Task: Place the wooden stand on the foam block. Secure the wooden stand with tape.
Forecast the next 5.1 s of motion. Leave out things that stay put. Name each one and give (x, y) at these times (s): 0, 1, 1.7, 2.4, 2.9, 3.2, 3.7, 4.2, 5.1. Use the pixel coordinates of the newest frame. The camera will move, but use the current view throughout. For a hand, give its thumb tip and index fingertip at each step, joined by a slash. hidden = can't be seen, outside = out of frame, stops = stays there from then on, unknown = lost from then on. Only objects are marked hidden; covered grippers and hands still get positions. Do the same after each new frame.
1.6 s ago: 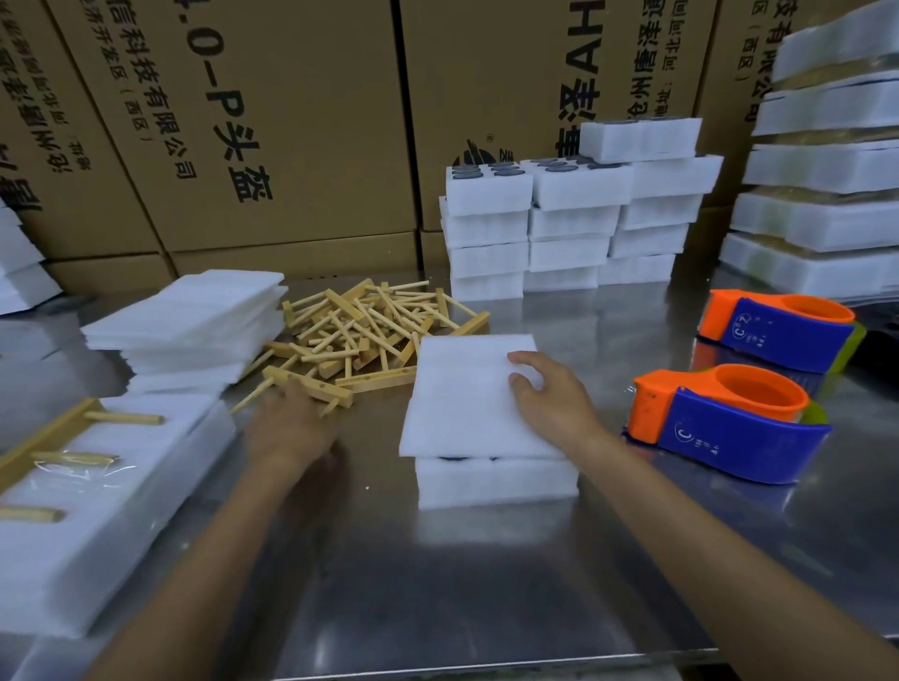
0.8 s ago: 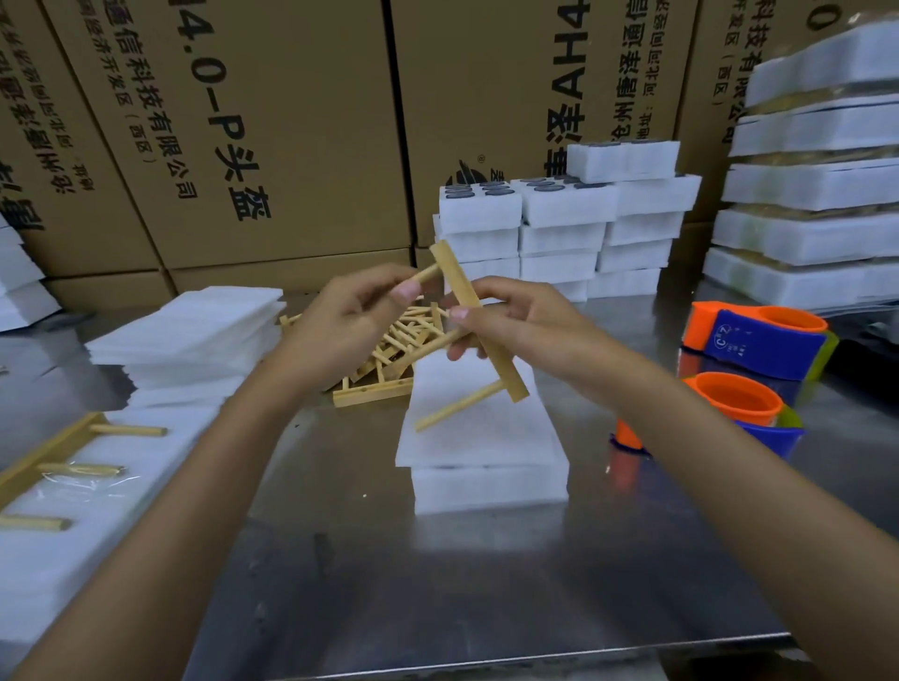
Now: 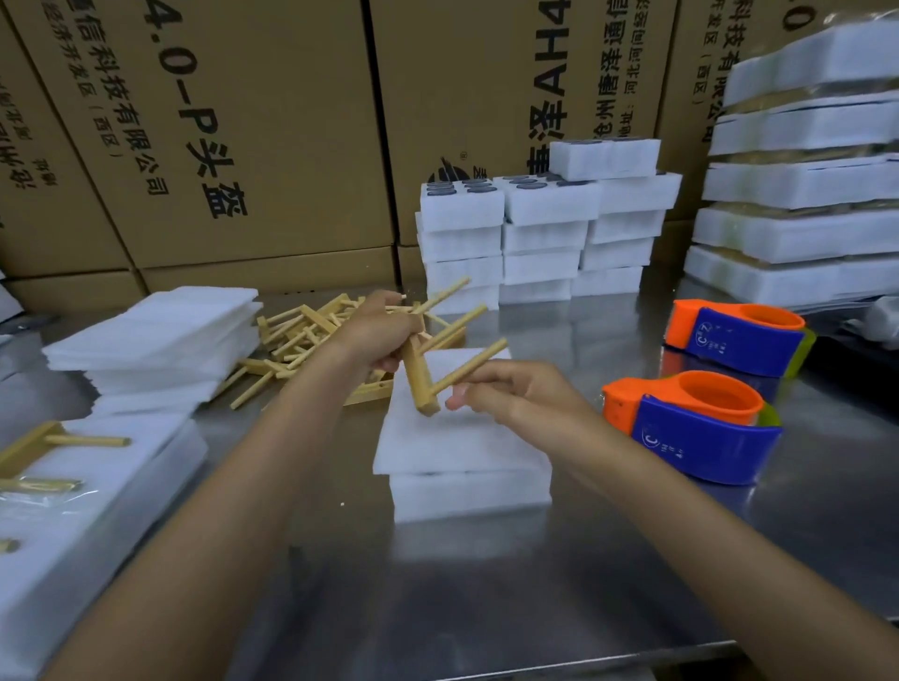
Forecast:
wooden three-peg stand: (433, 357) (451, 391) stops
orange and blue tape dispenser: (691, 425) (682, 423) (651, 391) (628, 363) (630, 390) (620, 398) (628, 400) (624, 401) (645, 402)
left hand: (415, 327)/(407, 301) (443, 363)/(409, 341) (554, 340)/(560, 352) (532, 301)/(534, 315) (470, 307)/(476, 321) (484, 310)/(472, 326) (500, 338)/(475, 360) (491, 328)/(480, 343) (515, 305)/(487, 320)
right hand: (453, 389)/(444, 392) (642, 426)/(690, 410) (626, 402)/(639, 386) (589, 286)/(604, 352) (570, 331)/(586, 354) (564, 336)/(576, 364) (597, 321)/(613, 366) (590, 323)/(602, 361) (616, 331)/(620, 362)

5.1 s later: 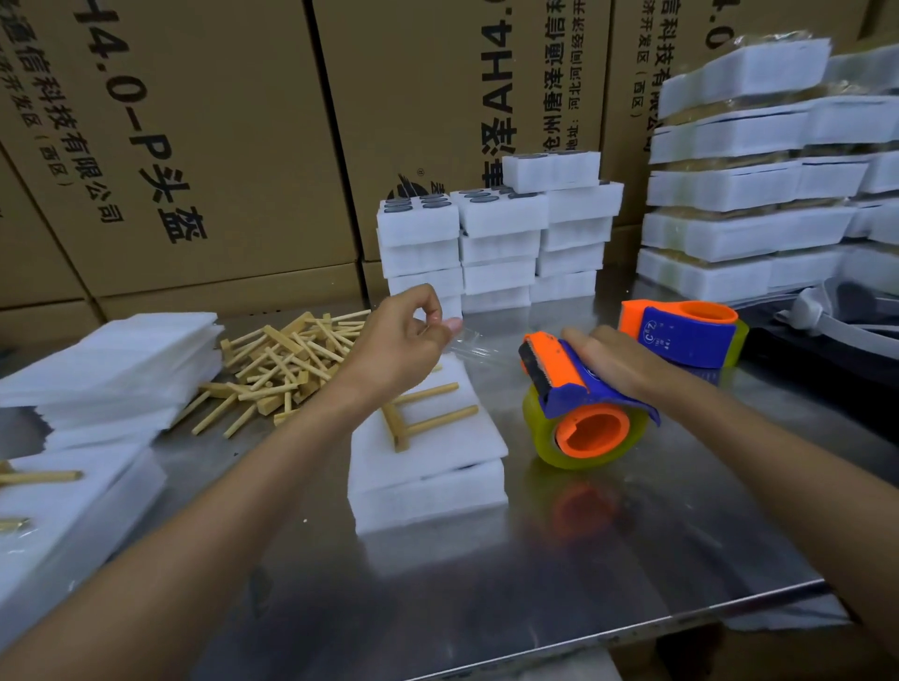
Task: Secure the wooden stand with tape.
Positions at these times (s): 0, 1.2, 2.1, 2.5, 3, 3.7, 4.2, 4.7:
orange and blue tape dispenser: (583, 399) (600, 383) (584, 388) (599, 384) (600, 385) (639, 388) (623, 397) (604, 400)
left hand: (458, 315)/(432, 331) (321, 434)/(301, 448) (396, 355)/(384, 335) (457, 403)/(446, 373) (474, 380)/(472, 361) (505, 368)/(491, 407) (516, 382)/(518, 398) (519, 387)/(523, 401)
right hand: (561, 334)/(567, 363) (540, 328)/(574, 348) (528, 337)/(561, 351) (545, 329)/(583, 353) (549, 327)/(583, 353) (582, 326)/(611, 350) (570, 341)/(602, 353) (541, 363)/(568, 365)

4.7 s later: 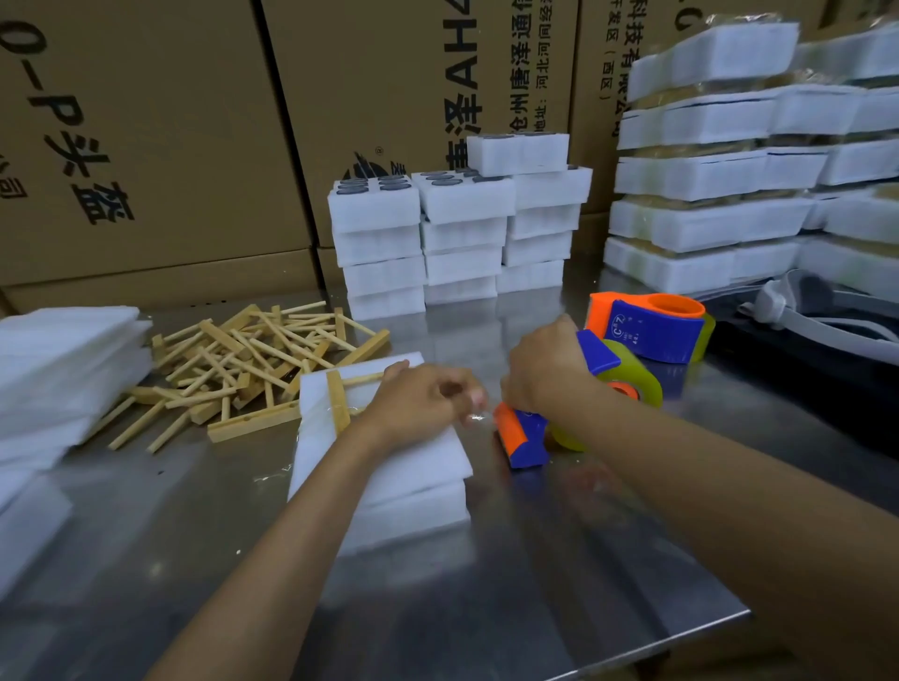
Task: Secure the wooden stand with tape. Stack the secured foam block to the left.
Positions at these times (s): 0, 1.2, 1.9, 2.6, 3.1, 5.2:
wooden three-peg stand: (350, 403) (350, 403) (350, 403) (350, 403) (312, 362) outside
white foam block with cover: (385, 465) (385, 465) (385, 465) (386, 461) (342, 401) outside
orange and blue tape dispenser: (573, 402) (617, 430) stops
left hand: (482, 392)/(487, 408) (480, 380)/(491, 389) (434, 363)/(441, 325) (315, 424)/(342, 442) (273, 409)/(261, 366) (229, 420)/(256, 410)
right hand: (508, 363)/(535, 364) (610, 392)/(645, 409) (461, 411)/(472, 367) (415, 411)/(410, 417) (380, 375)/(370, 357) (304, 375)/(296, 384)

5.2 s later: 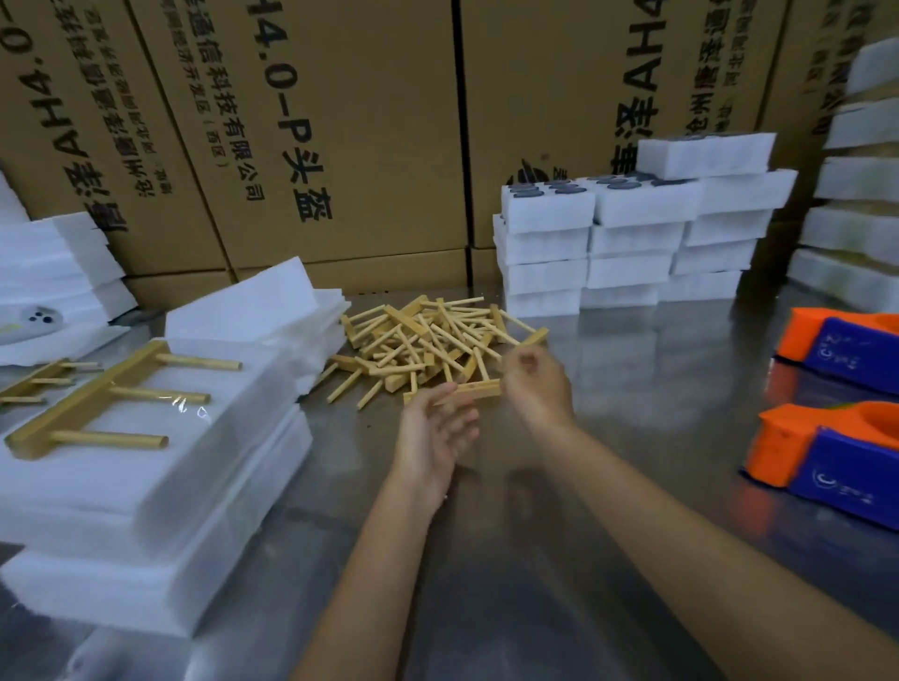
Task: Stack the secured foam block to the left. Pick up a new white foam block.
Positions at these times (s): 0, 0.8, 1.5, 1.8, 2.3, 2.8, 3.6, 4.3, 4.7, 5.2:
white foam block with six cups: (548, 206) (560, 207) (546, 331) (574, 408) (565, 409) (573, 423) (577, 438) (580, 459) (588, 470) (588, 470)
thin white foam sheet: (246, 309) (246, 309) (246, 309) (246, 309) (246, 309) (246, 309) (253, 307) (595, 358) (581, 409) (590, 413)
left hand: (445, 388)/(464, 383) (546, 229)/(528, 196) (525, 398)/(509, 348) (560, 458)/(534, 410) (443, 405)/(436, 388) (444, 404)/(435, 390) (357, 316)/(323, 273) (509, 405)/(577, 358) (553, 417)/(538, 372) (445, 388)/(434, 364)
right hand: (508, 357)/(500, 364) (581, 355)/(577, 360) (622, 349)/(601, 347) (598, 397)/(598, 370) (602, 398)/(602, 363) (584, 413)/(589, 360) (606, 415)/(605, 373) (623, 395)/(608, 393) (609, 403)/(602, 377) (614, 398)/(602, 370)

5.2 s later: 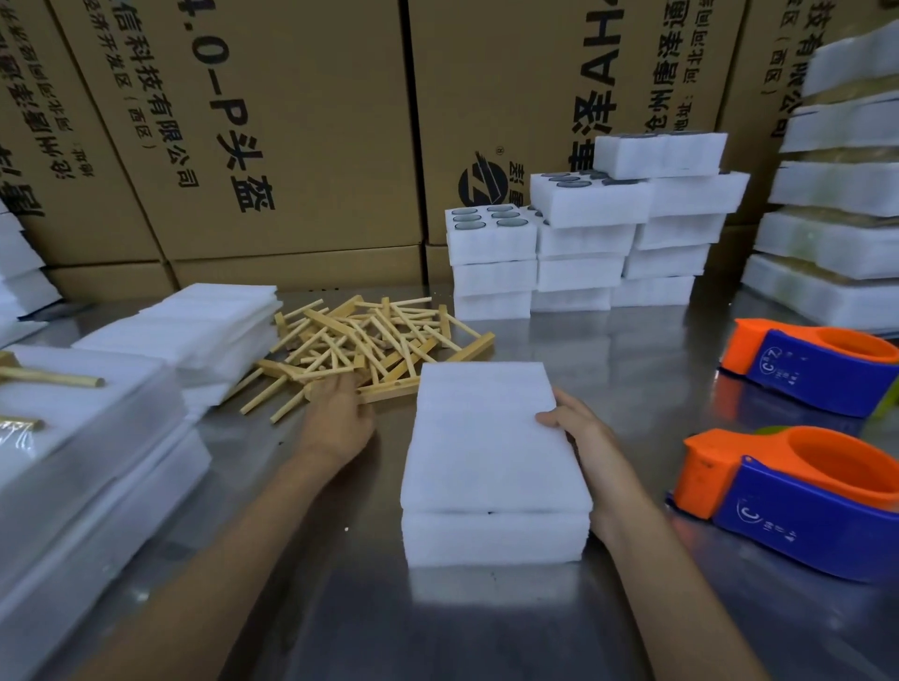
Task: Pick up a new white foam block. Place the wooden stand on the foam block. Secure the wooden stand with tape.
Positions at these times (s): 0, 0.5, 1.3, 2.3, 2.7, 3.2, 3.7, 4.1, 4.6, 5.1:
orange and blue tape dispenser: (794, 494) (794, 494) (794, 494) (804, 506) (825, 458) (659, 452) (654, 446) (660, 448) (695, 411) (717, 417)
wooden three-peg stand: (379, 386) (307, 309) (464, 408) (470, 415) stops
left hand: (367, 401)/(359, 373) (290, 316)/(312, 332) (465, 409)/(440, 377) (666, 481)/(706, 478) (718, 415)/(732, 426) (558, 370)/(575, 398) (578, 378)/(580, 388) (567, 398)/(578, 397) (572, 345)/(558, 364) (380, 344)/(378, 358)
right hand: (536, 418)/(526, 386) (536, 419)/(529, 387) (536, 416)/(535, 398) (853, 465)/(838, 479) (838, 374)/(846, 429) (637, 342)/(629, 392) (656, 344)/(668, 390) (667, 358)/(644, 403) (654, 302)/(646, 362) (645, 326)/(674, 369)

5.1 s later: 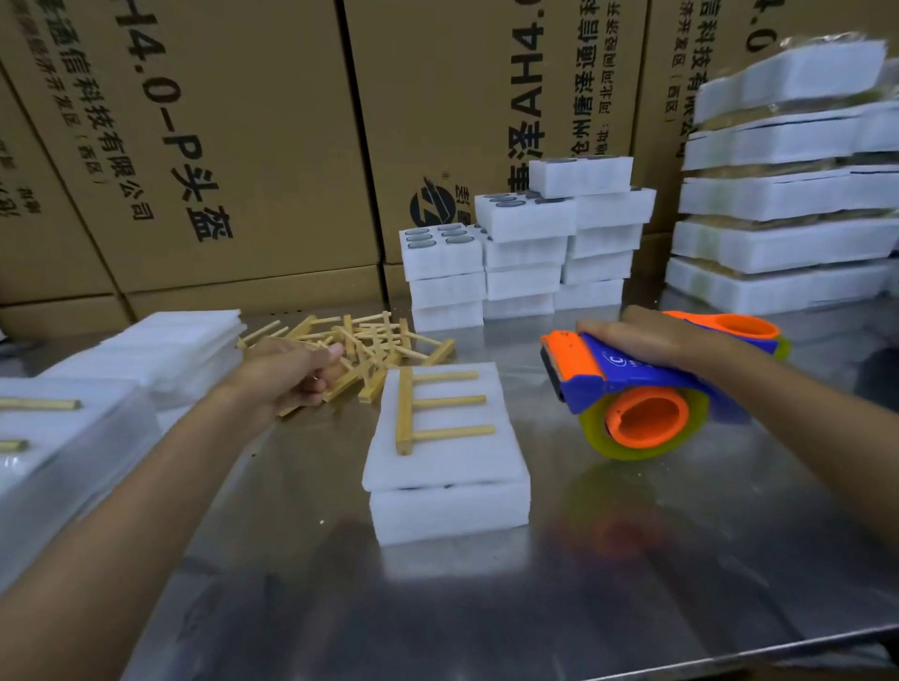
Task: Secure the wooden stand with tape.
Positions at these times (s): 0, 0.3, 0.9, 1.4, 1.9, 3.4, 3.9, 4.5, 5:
orange and blue tape dispenser: (628, 390) (582, 373) (599, 404) (592, 406) (596, 405) (607, 402) (598, 404) (596, 403) (607, 394)
white foam block with six cups: (448, 480) (448, 480) (448, 480) (448, 480) (448, 480) (448, 480) (457, 486) (465, 491) (462, 493)
thin white foam sheet: (444, 425) (444, 425) (444, 425) (444, 425) (444, 425) (444, 425) (455, 432) (460, 437) (459, 439)
wooden three-peg stand: (421, 407) (421, 407) (421, 407) (421, 407) (421, 407) (421, 407) (443, 411) (428, 411) (430, 410)
left hand: (343, 353)/(342, 366) (315, 343)/(304, 350) (348, 423)/(330, 436) (366, 444)/(371, 438) (396, 445)/(383, 406) (481, 369)/(470, 352) (468, 379)/(452, 361) (495, 366)/(464, 355) (496, 370)/(469, 360)
right hand: (567, 321)/(595, 356) (526, 305)/(547, 332) (533, 343)/(566, 368) (529, 347)/(566, 371) (536, 342)/(569, 371) (556, 333)/(584, 365) (542, 342)/(569, 364) (541, 340)/(569, 368) (548, 331)/(575, 357)

